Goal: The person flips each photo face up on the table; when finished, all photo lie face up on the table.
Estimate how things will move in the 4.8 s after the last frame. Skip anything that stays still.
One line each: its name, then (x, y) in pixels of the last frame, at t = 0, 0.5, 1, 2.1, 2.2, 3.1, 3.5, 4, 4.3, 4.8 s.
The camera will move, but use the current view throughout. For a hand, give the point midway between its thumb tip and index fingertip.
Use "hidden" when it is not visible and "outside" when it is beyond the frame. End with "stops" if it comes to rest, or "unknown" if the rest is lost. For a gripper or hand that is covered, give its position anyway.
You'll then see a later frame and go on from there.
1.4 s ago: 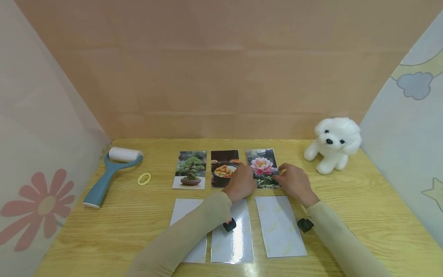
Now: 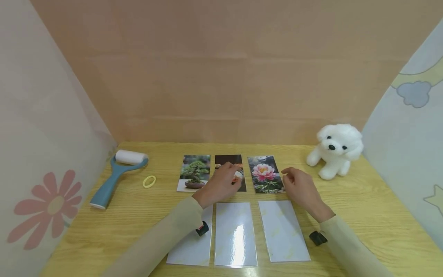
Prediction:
left hand: (245, 176) (233, 181) (218, 193) (196, 221) (195, 223) (187, 239) (185, 245) (182, 250) (182, 251) (180, 242)
right hand: (289, 175) (283, 186) (276, 194) (247, 217) (244, 219) (219, 242) (216, 245) (213, 247) (211, 248) (210, 250)

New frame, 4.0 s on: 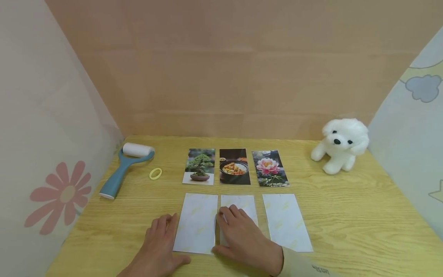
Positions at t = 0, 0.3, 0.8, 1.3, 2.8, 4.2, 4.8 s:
purple wisteria photo: (197, 222) (197, 222) (195, 223) (198, 220) (205, 221) (194, 219) (194, 221)
left hand: (187, 240) (187, 241) (186, 232) (184, 214) (200, 217) (178, 214) (177, 218)
right hand: (217, 237) (216, 238) (214, 240) (210, 232) (216, 213) (217, 216) (216, 221)

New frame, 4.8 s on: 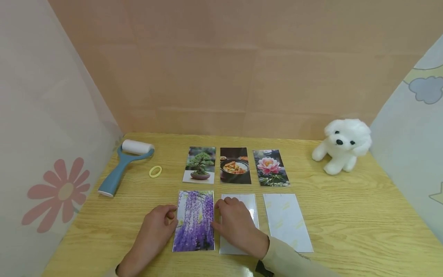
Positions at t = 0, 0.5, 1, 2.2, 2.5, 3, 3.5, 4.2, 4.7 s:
sunset coast photo: (239, 223) (239, 223) (239, 223) (239, 223) (239, 223) (240, 224) (243, 222) (251, 221) (253, 222)
left hand: (177, 217) (178, 216) (197, 215) (225, 235) (226, 235) (230, 231) (233, 222) (250, 219) (253, 224)
right hand: (217, 220) (217, 218) (239, 212) (260, 240) (260, 241) (260, 241) (259, 240) (257, 220) (258, 219)

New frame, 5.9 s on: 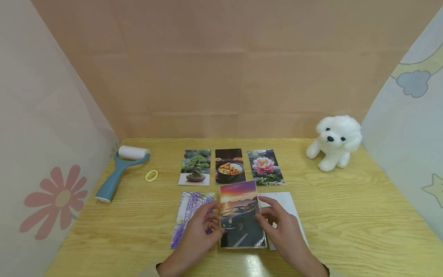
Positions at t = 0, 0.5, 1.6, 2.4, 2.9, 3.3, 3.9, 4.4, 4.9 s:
left hand: (224, 218) (224, 221) (227, 224) (224, 226) (228, 225) (248, 225) (267, 235) (270, 236) (271, 233)
right hand: (260, 210) (258, 220) (255, 228) (252, 229) (256, 222) (272, 217) (293, 224) (304, 227) (303, 228)

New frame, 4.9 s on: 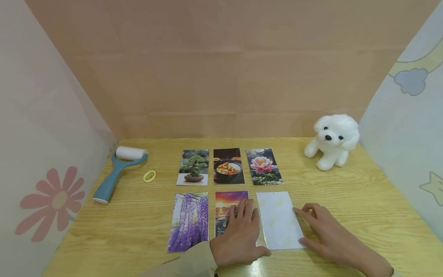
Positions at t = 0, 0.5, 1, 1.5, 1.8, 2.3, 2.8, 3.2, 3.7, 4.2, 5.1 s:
taco plate photo: (280, 220) (280, 220) (281, 219) (282, 216) (283, 215) (286, 218) (286, 212) (283, 207) (280, 209) (279, 215) (278, 218)
left hand: (269, 233) (272, 232) (274, 223) (282, 213) (288, 214) (287, 227) (287, 228) (270, 215) (265, 211) (266, 218) (264, 222)
right hand: (301, 227) (300, 228) (298, 228) (291, 218) (290, 214) (290, 212) (302, 207) (305, 203) (304, 211) (301, 218) (298, 220)

